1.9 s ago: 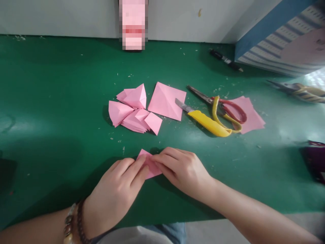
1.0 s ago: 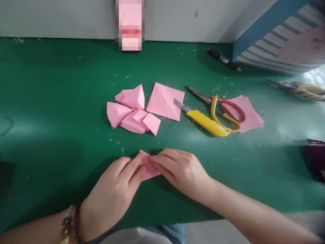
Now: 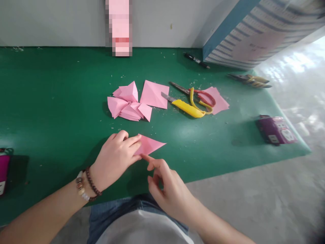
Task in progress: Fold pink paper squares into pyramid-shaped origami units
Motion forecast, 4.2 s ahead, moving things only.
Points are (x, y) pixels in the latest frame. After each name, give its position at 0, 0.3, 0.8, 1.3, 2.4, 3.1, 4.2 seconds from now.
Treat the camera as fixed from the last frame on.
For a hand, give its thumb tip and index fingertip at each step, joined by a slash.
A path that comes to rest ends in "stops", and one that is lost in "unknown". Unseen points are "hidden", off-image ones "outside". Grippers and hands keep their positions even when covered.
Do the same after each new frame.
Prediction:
left hand: (139, 152)/(141, 142) (138, 152)/(142, 141) (137, 152)/(142, 141) (138, 152)/(142, 143) (134, 146)/(140, 146) (139, 150)/(138, 130) (138, 155)/(137, 161)
right hand: (153, 178)/(148, 173) (157, 175)/(156, 169) (170, 161)/(173, 157) (170, 145)/(169, 146) (139, 156)/(136, 157) (153, 142)/(150, 139) (161, 146)/(158, 144)

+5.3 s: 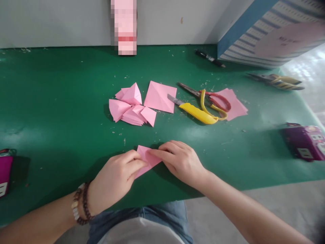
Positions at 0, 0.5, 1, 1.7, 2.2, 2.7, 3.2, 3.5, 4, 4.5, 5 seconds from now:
left hand: (141, 164)/(150, 167) (141, 169)/(154, 165) (139, 170)/(145, 171) (140, 168)/(146, 165) (139, 169)/(144, 165) (139, 170)/(146, 162) (140, 169)/(145, 163) (139, 168)/(145, 163) (133, 164)/(139, 167) stops
right hand: (162, 151)/(150, 151) (160, 152)/(149, 151) (162, 151)/(149, 152) (161, 152)/(150, 151) (167, 159)/(160, 153) (161, 195)/(156, 186) (164, 189)/(163, 180) (174, 176)/(178, 170) (165, 157)/(163, 160) (139, 175)/(138, 181) (138, 182)/(137, 188)

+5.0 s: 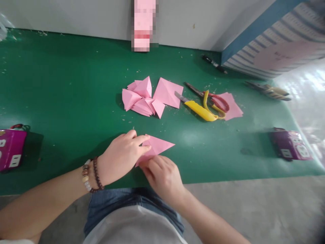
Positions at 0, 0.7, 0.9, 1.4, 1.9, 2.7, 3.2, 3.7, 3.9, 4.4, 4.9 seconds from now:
pink origami paper sheet: (152, 147) (155, 141) (157, 141) (158, 144) (159, 148) (159, 148) (157, 150) stops
left hand: (139, 149)/(146, 152) (145, 146)/(156, 125) (148, 143)/(157, 139) (141, 148)/(153, 143) (148, 148)/(147, 154) (148, 150)/(151, 155) (145, 149)/(152, 152) stops
right hand: (146, 164)/(144, 170) (162, 150)/(167, 152) (163, 151)/(166, 155) (172, 162)/(164, 156) (169, 165)/(167, 153) (172, 145)/(164, 144) (169, 147)/(161, 148) stops

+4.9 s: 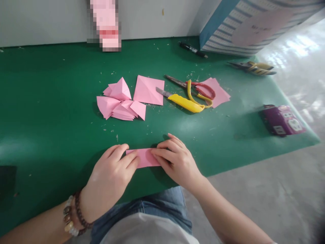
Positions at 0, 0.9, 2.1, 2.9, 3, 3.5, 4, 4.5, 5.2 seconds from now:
left hand: (131, 161)/(140, 158) (129, 163)/(139, 161) (129, 165)/(140, 159) (128, 166)/(141, 159) (128, 165)/(142, 158) (129, 166)/(147, 157) (137, 164)/(147, 160) (133, 162)/(147, 158) (137, 155)/(144, 152)
right hand: (157, 152)/(151, 153) (146, 218)/(137, 194) (163, 154)/(163, 149) (162, 150)/(157, 148) (161, 151)/(157, 146) (162, 153)/(157, 148) (158, 164)/(149, 168) (175, 165)/(170, 167) (159, 148)/(153, 143)

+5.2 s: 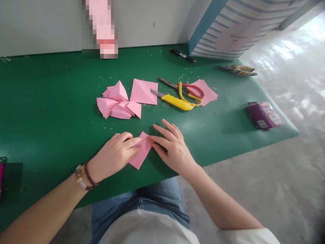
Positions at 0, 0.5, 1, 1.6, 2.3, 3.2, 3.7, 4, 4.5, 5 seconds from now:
pink origami paper sheet: (139, 150) (139, 151) (140, 151) (141, 154) (147, 154) (140, 145) stops
left hand: (135, 149)/(142, 147) (134, 148)/(142, 147) (134, 148)/(144, 147) (137, 148)/(142, 147) (140, 155)/(146, 154) (135, 155)/(137, 155) (131, 149)/(139, 146) (136, 153)/(144, 146) (137, 158)/(144, 148) (140, 161)/(146, 148)
right hand: (155, 142)/(149, 139) (147, 151)/(145, 139) (143, 161)/(150, 138) (154, 157)/(154, 159) (159, 155)/(158, 161) (157, 143)/(155, 140) (153, 138)/(147, 139) stops

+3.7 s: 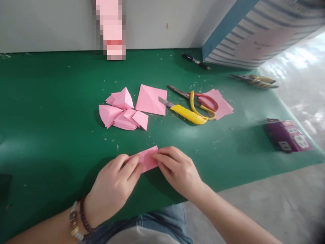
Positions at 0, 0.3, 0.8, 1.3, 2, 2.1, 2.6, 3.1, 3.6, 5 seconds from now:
left hand: (134, 169)/(143, 164) (139, 175)/(148, 164) (140, 181)/(148, 166) (143, 183)/(150, 166) (142, 182)/(151, 167) (141, 182)/(150, 166) (138, 180)/(147, 166) (137, 179)/(147, 165) (136, 181)/(147, 167) (126, 177)/(147, 156)
right hand: (159, 157)/(152, 156) (158, 154)/(151, 153) (159, 153)/(151, 153) (160, 153)/(152, 153) (160, 153)/(152, 153) (159, 154)/(152, 153) (159, 151)/(153, 149) (161, 152)/(154, 148) (154, 196)/(150, 189) (141, 169)/(140, 174)

